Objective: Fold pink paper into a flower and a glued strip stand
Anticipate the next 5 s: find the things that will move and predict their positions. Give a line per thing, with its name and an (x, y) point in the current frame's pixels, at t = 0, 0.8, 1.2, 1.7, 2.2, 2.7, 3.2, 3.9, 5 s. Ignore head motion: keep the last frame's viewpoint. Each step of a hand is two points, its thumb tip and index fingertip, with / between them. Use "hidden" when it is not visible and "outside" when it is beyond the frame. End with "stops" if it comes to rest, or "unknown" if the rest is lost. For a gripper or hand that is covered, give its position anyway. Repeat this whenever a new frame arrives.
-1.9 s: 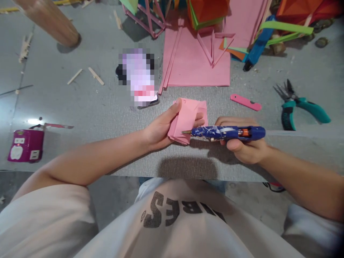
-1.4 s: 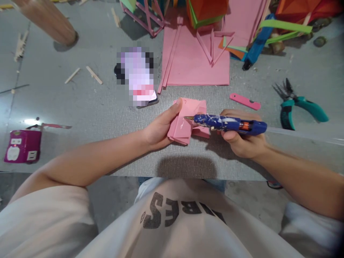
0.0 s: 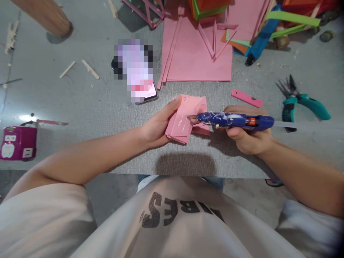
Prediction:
blue hot glue gun: hidden (241, 114) (240, 114) (246, 113) (235, 131) (230, 134) (240, 117) (237, 134) (227, 141)
left hand: (180, 83)/(206, 102) (180, 86)/(203, 101) (181, 86)/(203, 100) (179, 87)/(201, 100) (173, 87)/(199, 103) (174, 89)/(200, 103) (173, 91)/(202, 100) (170, 88)/(197, 99) (168, 85)/(196, 98)

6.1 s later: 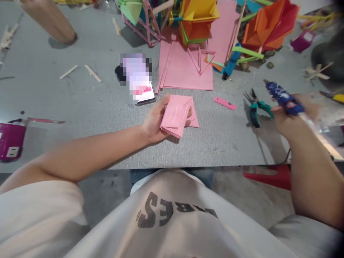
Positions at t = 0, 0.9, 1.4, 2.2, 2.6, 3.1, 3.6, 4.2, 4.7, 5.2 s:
pink folded paper flower: (176, 115) (175, 115) (171, 110) (162, 100) (165, 104) (167, 102) stops
small folded pink paper piece: (194, 119) (194, 119) (186, 100) (195, 101) (186, 104) (190, 100) (187, 102) (186, 103) (183, 104) (182, 103)
left hand: (168, 89)/(188, 100) (168, 91)/(189, 101) (163, 87)/(186, 94) (144, 75)/(170, 86) (149, 77)/(177, 92) (159, 82)/(175, 90) (171, 101)/(168, 88) (171, 103)/(174, 93) (175, 113)/(172, 88) (177, 117)/(173, 89)

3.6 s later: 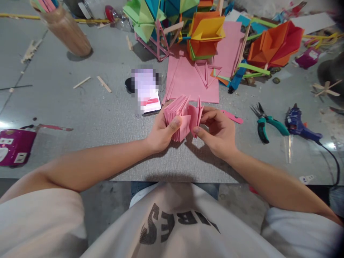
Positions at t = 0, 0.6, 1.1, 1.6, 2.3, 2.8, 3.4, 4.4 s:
pink folded paper flower: (177, 117) (176, 116) (176, 115) (177, 116) (181, 116) (180, 121) (180, 122) (192, 138)
left hand: (179, 115)/(176, 101) (179, 118)/(182, 106) (183, 128)/(180, 102) (184, 132)/(181, 103) (185, 131)/(184, 107) (172, 103)/(191, 110) (177, 109)/(190, 110) (194, 165)/(198, 114)
right hand: (192, 130)/(201, 124) (192, 132)/(200, 124) (188, 137)/(196, 124) (186, 136)/(194, 123) (179, 139)/(189, 123) (183, 138)/(184, 124) (174, 151)/(182, 130) (195, 152)/(193, 130)

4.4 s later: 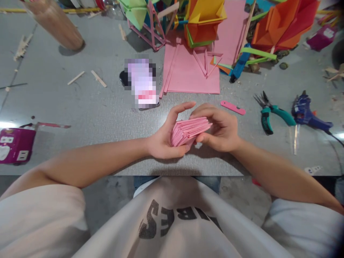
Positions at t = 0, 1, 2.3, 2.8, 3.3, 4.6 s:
pink folded paper flower: (190, 130) (184, 107) (186, 128) (195, 128) (198, 134) (192, 111)
left hand: (192, 159)/(196, 105) (190, 119)/(182, 109) (193, 122)/(188, 110) (196, 135)/(192, 110) (199, 145)/(195, 127) (185, 114)/(181, 107)
right hand: (193, 145)/(190, 122) (181, 131)/(192, 137) (189, 131)/(202, 139) (199, 120)/(209, 134) (202, 115)/(216, 131) (186, 124)/(201, 103)

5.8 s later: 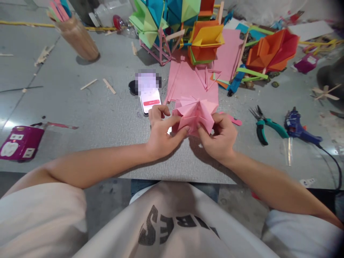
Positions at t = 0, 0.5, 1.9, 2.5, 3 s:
pink folded paper flower: (195, 116) (197, 108) (207, 132) (191, 111) (188, 114)
left hand: (186, 125)/(180, 125) (184, 121)/(186, 123) (183, 134)/(188, 134) (181, 115)/(172, 113) (183, 118)/(173, 113)
right hand: (197, 124)/(208, 129) (189, 131)/(191, 128) (255, 138)/(219, 109) (207, 125)/(213, 115) (212, 125)/(207, 123)

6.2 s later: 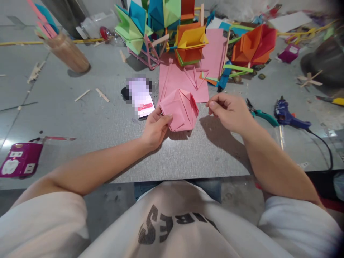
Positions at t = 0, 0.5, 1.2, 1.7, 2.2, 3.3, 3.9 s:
blue hot glue gun: (288, 116) (290, 116) (274, 83) (215, 97) (225, 100) (209, 127) (210, 132)
pink folded paper flower: (180, 110) (182, 113) (179, 118) (186, 119) (189, 122) (180, 123) (181, 122)
left hand: (173, 114)/(173, 107) (172, 115)/(176, 110) (175, 120)/(176, 107) (180, 122)/(163, 107) (186, 128)/(175, 124) (185, 136)/(177, 123) (189, 141)/(175, 131)
right hand: (206, 103)/(209, 108) (298, 126)/(292, 114) (249, 98)/(254, 94) (199, 115)/(207, 105) (200, 117)/(207, 108) (205, 140)/(200, 138) (209, 143)/(207, 143)

